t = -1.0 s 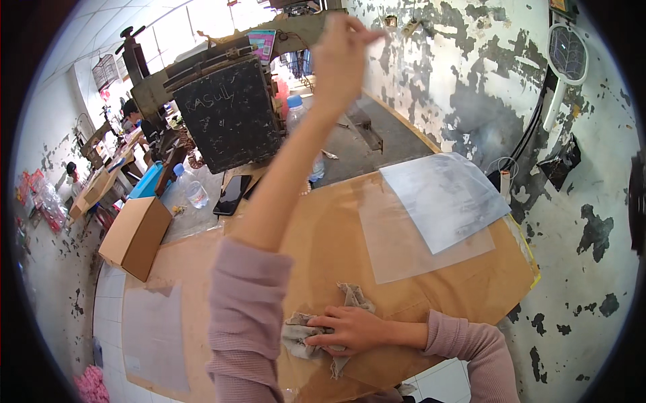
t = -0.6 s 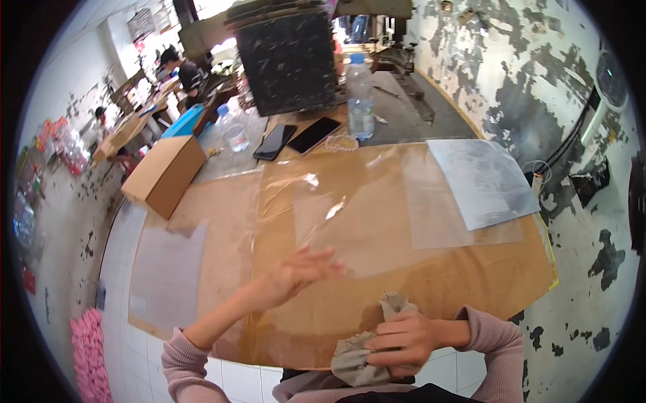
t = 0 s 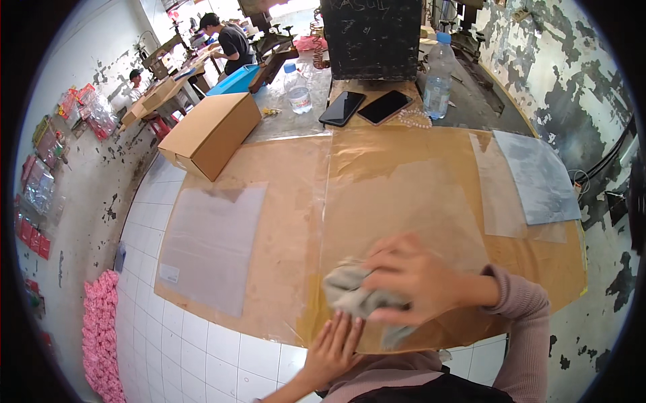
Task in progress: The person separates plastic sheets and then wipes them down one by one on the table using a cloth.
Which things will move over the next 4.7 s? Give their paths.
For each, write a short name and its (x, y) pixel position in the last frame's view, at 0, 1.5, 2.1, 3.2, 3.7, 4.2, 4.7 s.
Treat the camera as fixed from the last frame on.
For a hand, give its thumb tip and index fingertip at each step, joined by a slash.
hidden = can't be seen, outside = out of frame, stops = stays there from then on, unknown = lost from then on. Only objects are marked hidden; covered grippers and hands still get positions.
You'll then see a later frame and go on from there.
grey wiping cloth: (361, 297) (370, 301) (488, 193) (352, 304) (442, 176) (314, 300) (317, 186)
clear plastic sheet: (399, 242) (399, 242) (399, 242) (399, 242) (399, 242) (399, 242) (367, 250)
left hand: (357, 343)/(354, 323) (346, 347)/(347, 334) (318, 355)/(323, 350) (342, 342)/(342, 331) (352, 330)/(355, 321) (346, 334)/(350, 326) (330, 319)/(326, 275)
right hand: (383, 303)/(371, 286) (392, 288)/(372, 284) (499, 195)/(492, 171) (357, 331)/(338, 316) (454, 190)/(449, 173) (346, 290)/(326, 287) (343, 197)/(337, 181)

